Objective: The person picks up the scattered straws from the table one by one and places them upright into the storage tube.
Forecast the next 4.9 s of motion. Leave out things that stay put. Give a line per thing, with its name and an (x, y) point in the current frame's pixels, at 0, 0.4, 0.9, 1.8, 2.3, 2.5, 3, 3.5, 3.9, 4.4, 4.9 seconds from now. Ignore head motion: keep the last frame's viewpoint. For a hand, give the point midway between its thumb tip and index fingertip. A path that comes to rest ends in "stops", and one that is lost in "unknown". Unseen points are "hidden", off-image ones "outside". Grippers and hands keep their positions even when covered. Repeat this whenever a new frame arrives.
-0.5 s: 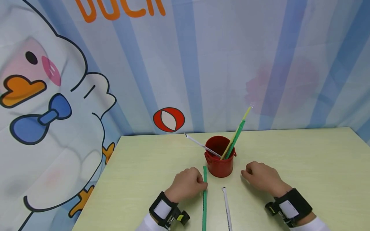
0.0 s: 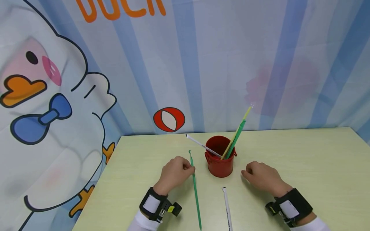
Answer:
green wrapped straw: (195, 189) (192, 182) (187, 165) (182, 134) (190, 136) (195, 141) (200, 144) (204, 147) stops
left hand: (192, 167) (187, 159) (181, 146) (169, 126) (180, 128) (185, 131) (193, 137) (199, 142) (200, 144) (202, 152) (198, 172)

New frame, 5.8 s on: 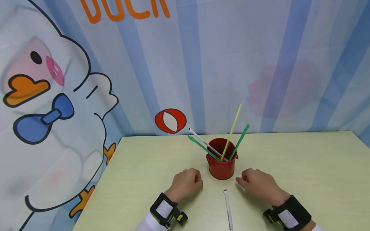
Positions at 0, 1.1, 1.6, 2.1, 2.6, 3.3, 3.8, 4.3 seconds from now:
white wrapped straw: (229, 214) (229, 214) (229, 213) (228, 205) (231, 186) (239, 149) (247, 128) (237, 134)
right hand: (236, 179) (226, 206) (225, 201) (226, 193) (227, 169) (239, 138) (248, 122) (239, 126)

